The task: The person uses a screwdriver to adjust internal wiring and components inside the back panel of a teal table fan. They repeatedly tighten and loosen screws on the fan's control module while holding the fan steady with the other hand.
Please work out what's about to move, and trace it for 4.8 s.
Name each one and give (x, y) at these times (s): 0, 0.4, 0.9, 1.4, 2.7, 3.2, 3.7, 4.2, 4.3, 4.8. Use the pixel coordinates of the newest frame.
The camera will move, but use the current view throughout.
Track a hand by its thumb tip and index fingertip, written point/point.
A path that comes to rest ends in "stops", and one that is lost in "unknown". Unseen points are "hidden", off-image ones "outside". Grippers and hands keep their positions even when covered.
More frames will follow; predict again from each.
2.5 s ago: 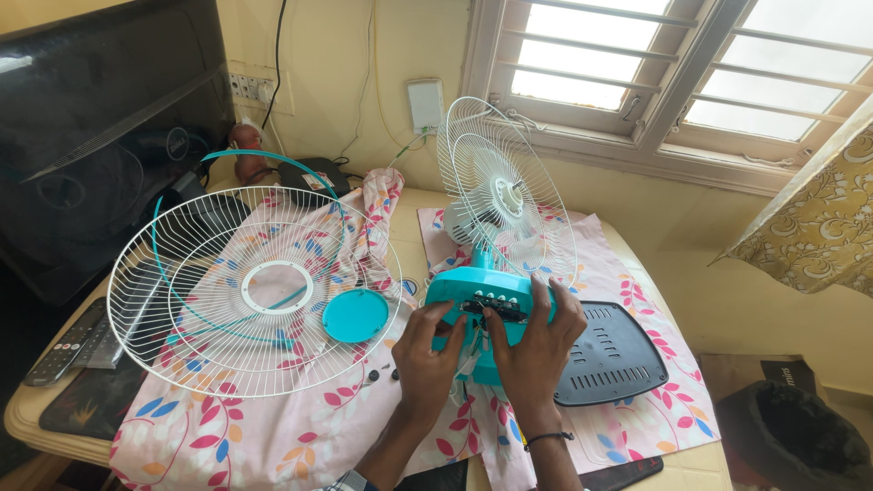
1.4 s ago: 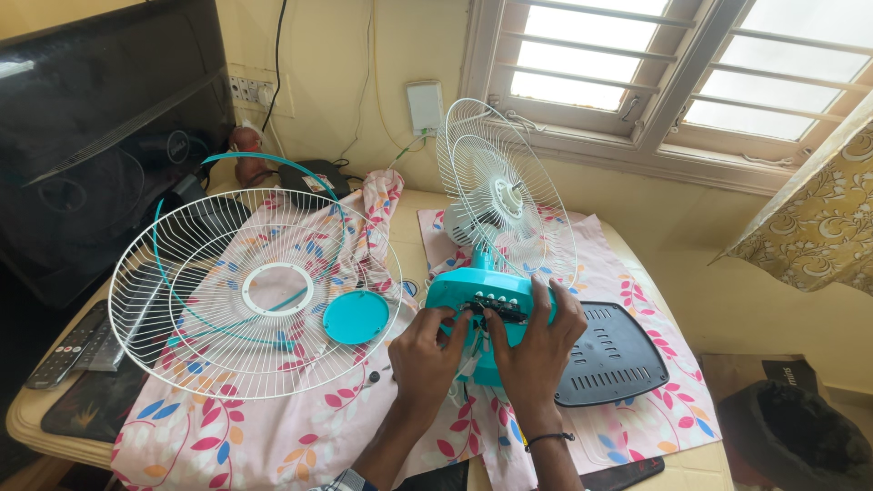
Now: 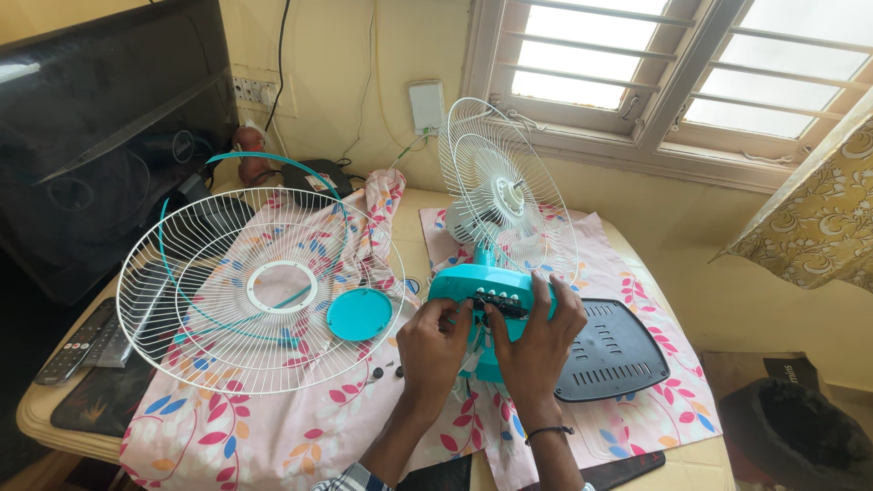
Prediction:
yellow-handled screwdriver: hidden hidden hidden (525, 416) (542, 405) (564, 381) (551, 377) (535, 366) (536, 366) (534, 358)
left hand: (467, 306)/(457, 309) (467, 305)/(459, 314) (465, 309)/(457, 308) (452, 297)/(421, 266) (475, 310)/(456, 277) (494, 323)/(445, 253) (503, 321)/(503, 263) (507, 315)/(491, 272) stops
right hand: (487, 309)/(537, 276) (487, 309)/(537, 275) (488, 309)/(538, 275) (500, 333)/(563, 287) (547, 411)/(550, 398) (562, 397)/(572, 375) (550, 389)/(561, 365) (533, 386)/(546, 361) stops

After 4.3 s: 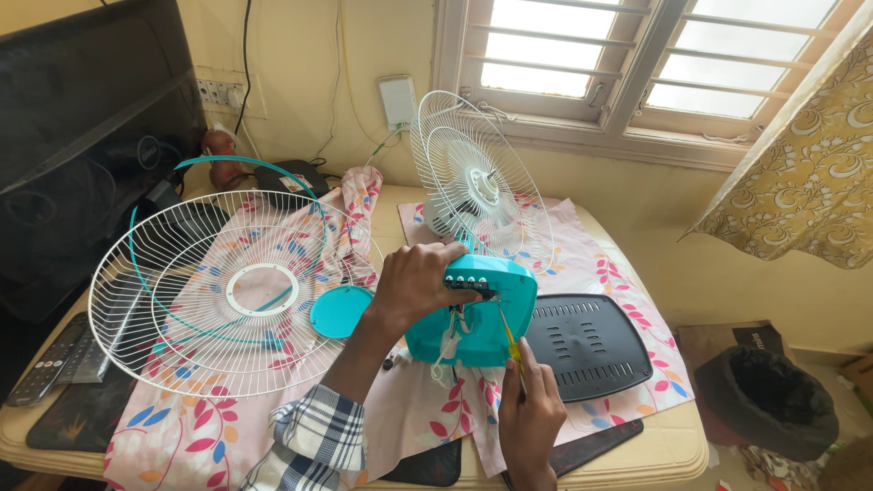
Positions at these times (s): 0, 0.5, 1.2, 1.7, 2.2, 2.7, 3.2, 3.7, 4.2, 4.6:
yellow-handled screwdriver: (513, 346) (510, 339) (508, 332) (510, 336) (509, 330) (513, 344) (510, 330) (513, 344) (509, 328) (507, 327)
right hand: (513, 364)/(523, 340) (510, 361)/(522, 336) (506, 344)/(515, 327) (509, 349)/(512, 327) (506, 349)/(513, 324) (496, 338)/(510, 334) (511, 338)/(513, 324) (505, 340)/(512, 325) (509, 342)/(517, 320) (506, 339)/(508, 325)

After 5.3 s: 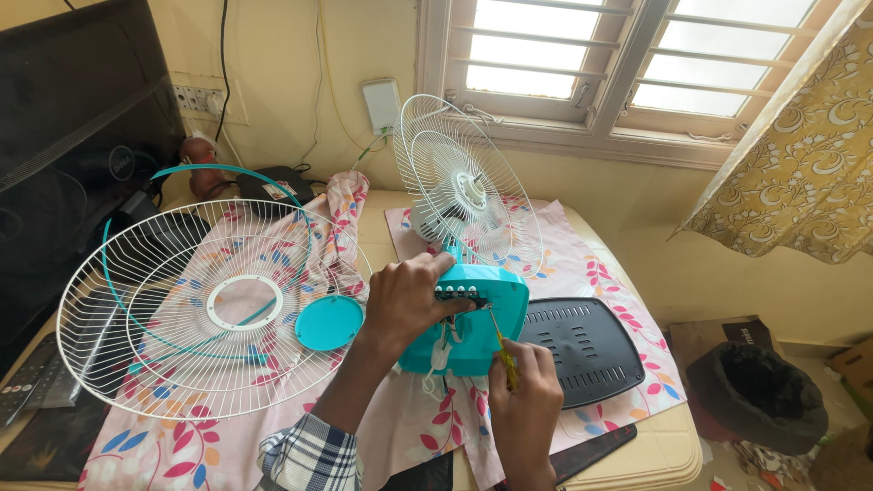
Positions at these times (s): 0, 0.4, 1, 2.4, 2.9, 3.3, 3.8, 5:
yellow-handled screwdriver: (505, 353) (501, 342) (502, 340) (503, 339) (504, 350) (499, 337) stops
left hand: (476, 309)/(449, 268) (476, 309)/(449, 271) (476, 309)/(449, 269) (475, 309)/(452, 265) (465, 314)/(445, 242) (445, 305)/(425, 260) (451, 309)/(414, 257) (444, 305)/(406, 270)

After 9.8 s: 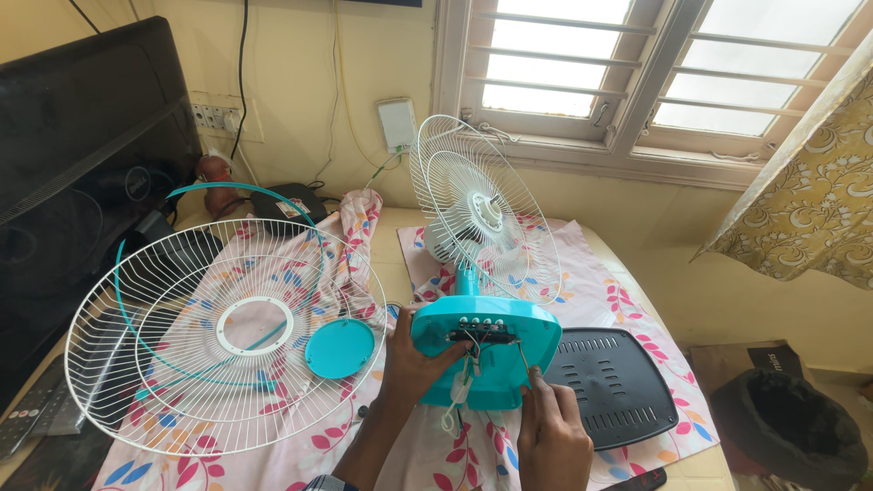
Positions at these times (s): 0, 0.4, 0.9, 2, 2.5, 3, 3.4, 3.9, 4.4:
yellow-handled screwdriver: (527, 367) (527, 367) (526, 365) (525, 365) (535, 373) (537, 388) (531, 369) stops
right hand: (527, 392)/(534, 368) (527, 393)/(533, 368) (526, 387)/(532, 367) (525, 387)/(528, 367) (546, 374)/(532, 369) (526, 388)/(534, 379) (531, 386)/(534, 370) (546, 375)/(538, 374) (532, 393)/(534, 369)

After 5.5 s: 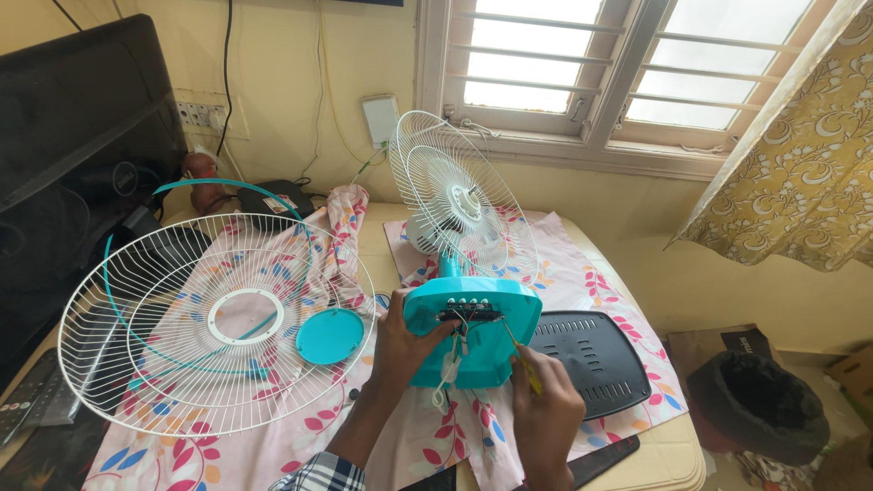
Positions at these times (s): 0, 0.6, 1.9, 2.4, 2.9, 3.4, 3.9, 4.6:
yellow-handled screwdriver: (524, 361) (519, 350) (516, 345) (516, 352) (518, 347) (514, 342) (516, 343) (521, 362)
black vented base cover plate: (572, 366) (572, 366) (572, 366) (578, 372) (573, 369) (573, 369) (574, 375) (580, 387)

